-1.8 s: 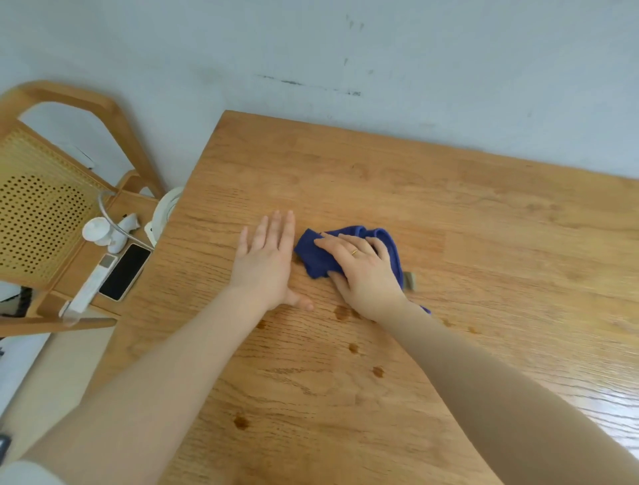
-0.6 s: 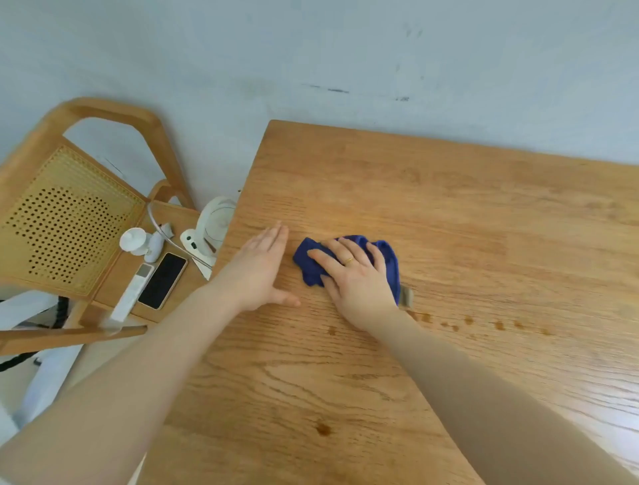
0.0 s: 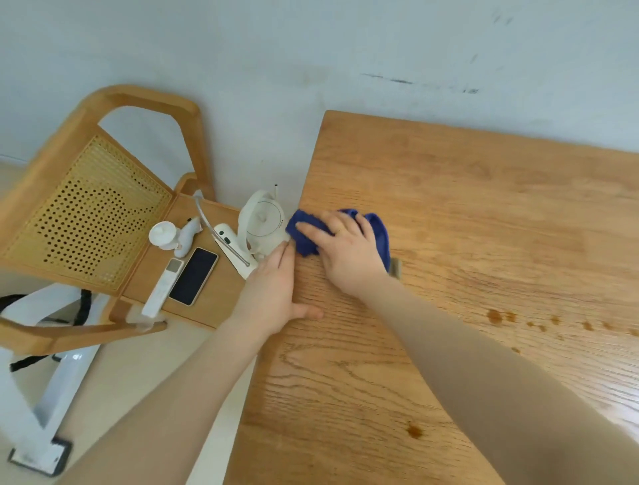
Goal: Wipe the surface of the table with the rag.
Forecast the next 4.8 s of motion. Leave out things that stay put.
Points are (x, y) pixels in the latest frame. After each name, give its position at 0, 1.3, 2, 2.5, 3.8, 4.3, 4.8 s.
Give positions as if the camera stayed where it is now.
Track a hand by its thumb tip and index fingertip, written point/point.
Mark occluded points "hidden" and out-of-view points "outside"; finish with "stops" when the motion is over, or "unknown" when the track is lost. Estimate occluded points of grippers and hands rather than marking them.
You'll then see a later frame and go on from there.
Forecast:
blue rag: (337, 232) (341, 238) (360, 320) (378, 300) (449, 323) (489, 329) (507, 336)
left hand: (329, 316)/(296, 234) (335, 329)/(287, 265) (326, 362)/(297, 270) (329, 367)/(304, 272) (390, 345)/(384, 268) (465, 383)/(411, 289) (463, 383)/(410, 289)
right hand: (322, 240)/(302, 216) (319, 244)/(303, 220) (333, 347)/(314, 325) (361, 308)/(344, 281) (433, 337)/(409, 312) (474, 349)/(444, 319) (497, 355)/(459, 322)

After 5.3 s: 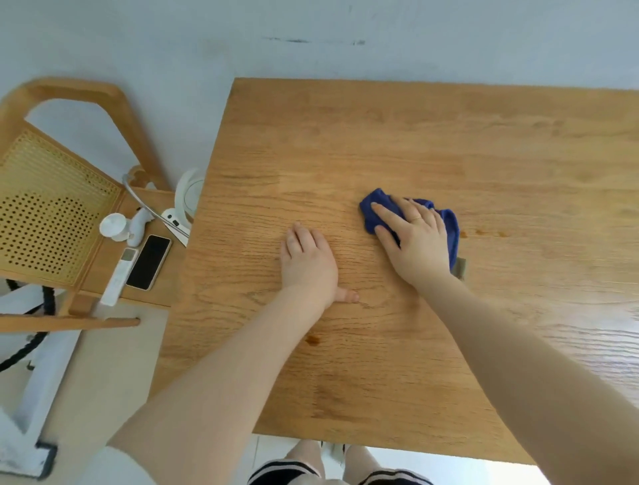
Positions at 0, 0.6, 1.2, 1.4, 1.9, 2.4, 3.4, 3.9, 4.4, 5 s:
blue rag: (410, 222) (425, 230) (452, 225) (459, 230) (502, 246) (524, 260) (567, 249) (593, 230) outside outside
left hand: (360, 296)/(310, 221) (362, 294)/(320, 218) (357, 294)/(361, 220) (387, 271)/(361, 218) (467, 283)/(420, 214) (463, 292)/(419, 217) (464, 288)/(450, 226) (516, 283)/(477, 228) outside/(581, 230) outside/(581, 232)
right hand: (376, 226)/(374, 205) (398, 234)/(394, 212) (433, 231)/(418, 212) (444, 242)/(422, 225) (488, 259)/(463, 241) (508, 273)/(482, 253) (543, 255)/(528, 230) (568, 233)/(555, 210) (628, 226)/(609, 203) outside

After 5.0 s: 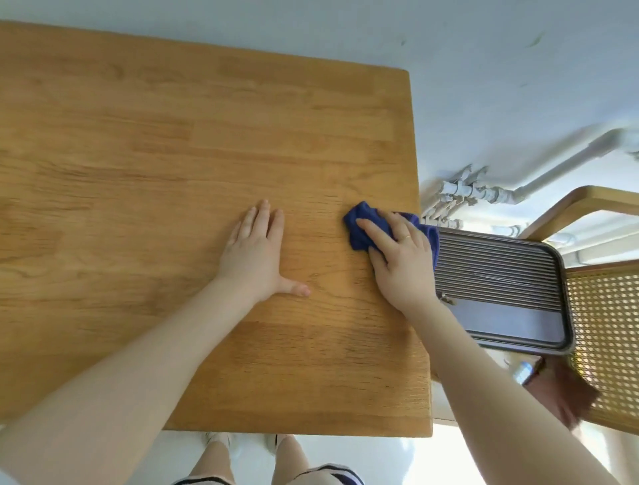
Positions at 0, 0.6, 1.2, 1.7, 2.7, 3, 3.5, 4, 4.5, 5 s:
blue rag: (391, 230) (374, 286) (286, 333) (222, 345) (271, 301) (251, 285) (206, 305) (138, 320) (93, 284) (73, 240)
left hand: (314, 291)/(280, 201) (316, 287)/(285, 201) (202, 388)/(186, 276) (180, 389)/(148, 288) (180, 390)/(147, 288) (178, 390)/(149, 287) (145, 362)/(143, 285) (27, 344)/(14, 288) outside outside
right hand: (373, 244)/(363, 222) (354, 301)/(339, 274) (261, 349)/(247, 324) (197, 365)/(182, 340) (248, 310)/(237, 281) (233, 295)/(219, 271) (188, 330)/(162, 314) (115, 354)/(97, 335) (68, 306)/(50, 282) (47, 247)/(37, 222)

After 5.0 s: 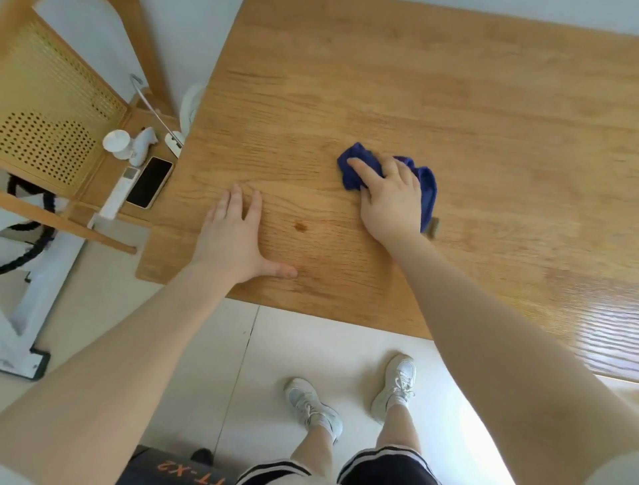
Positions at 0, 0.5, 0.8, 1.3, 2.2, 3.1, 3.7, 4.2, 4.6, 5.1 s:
blue rag: (388, 178) (353, 181) (316, 228) (312, 241) (260, 156) (182, 248) (252, 253) (277, 250) (348, 238) (427, 252)
left hand: (301, 274)/(257, 184) (265, 270)/(247, 179) (266, 267)/(246, 177) (264, 268)/(243, 182) (142, 217)/(144, 185) (123, 207)/(154, 169) (188, 281)/(218, 189) (190, 281)/(219, 189) (193, 285)/(218, 188) (313, 278)/(320, 195)
right hand: (366, 182)/(355, 160) (317, 185)/(319, 167) (289, 244)/(279, 232) (291, 265)/(277, 260) (230, 154)/(227, 128) (156, 267)/(156, 232) (222, 252)/(240, 228) (250, 254)/(260, 226) (310, 239)/(327, 216) (396, 246)/(409, 223)

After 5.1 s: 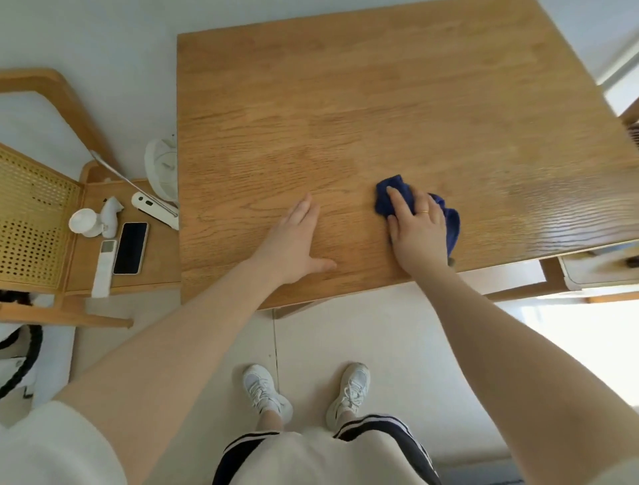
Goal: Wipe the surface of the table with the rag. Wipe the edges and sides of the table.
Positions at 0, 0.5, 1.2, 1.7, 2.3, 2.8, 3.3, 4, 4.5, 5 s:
blue rag: (417, 209) (473, 209) (552, 211) (609, 211) outside (538, 207) (232, 170) (171, 74) (189, 56) (193, 60)
left hand: (340, 262)/(318, 194) (371, 286)/(362, 206) (455, 235)/(447, 184) (503, 229)/(522, 165) (497, 229)/(520, 163) (492, 210)/(477, 152) (173, 228)/(153, 175) (97, 96)/(102, 68) (131, 83)/(140, 62) (145, 75)/(160, 43)
right hand: (392, 213)/(394, 192) (453, 210)/(447, 193) (521, 206)/(537, 185) (581, 206)/(600, 184) (619, 178)/(620, 156) (528, 215)/(507, 185) (236, 167)/(226, 138) (161, 71)/(166, 52) (163, 83)/(184, 95) (176, 75)/(183, 78)

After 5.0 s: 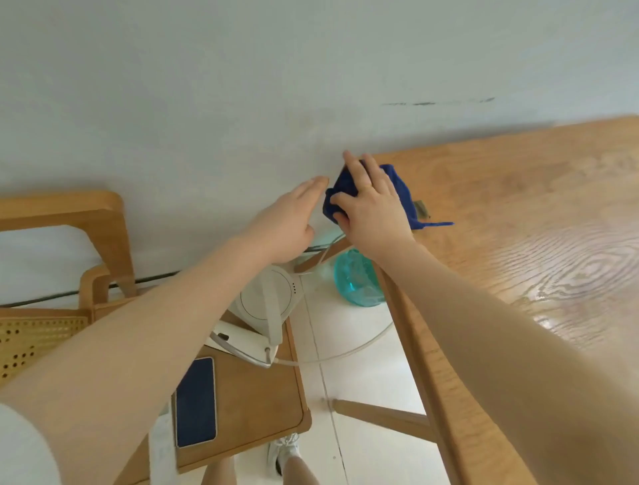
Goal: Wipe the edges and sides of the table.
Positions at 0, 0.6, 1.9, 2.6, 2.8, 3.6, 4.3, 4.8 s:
blue rag: (369, 195) (386, 249) outside outside outside outside outside outside
left hand: (302, 218)/(323, 171) (328, 208)/(364, 174) (445, 399)/(493, 371) outside outside outside outside outside
right hand: (342, 214)/(343, 213) (365, 266)/(378, 219) outside outside outside outside outside outside

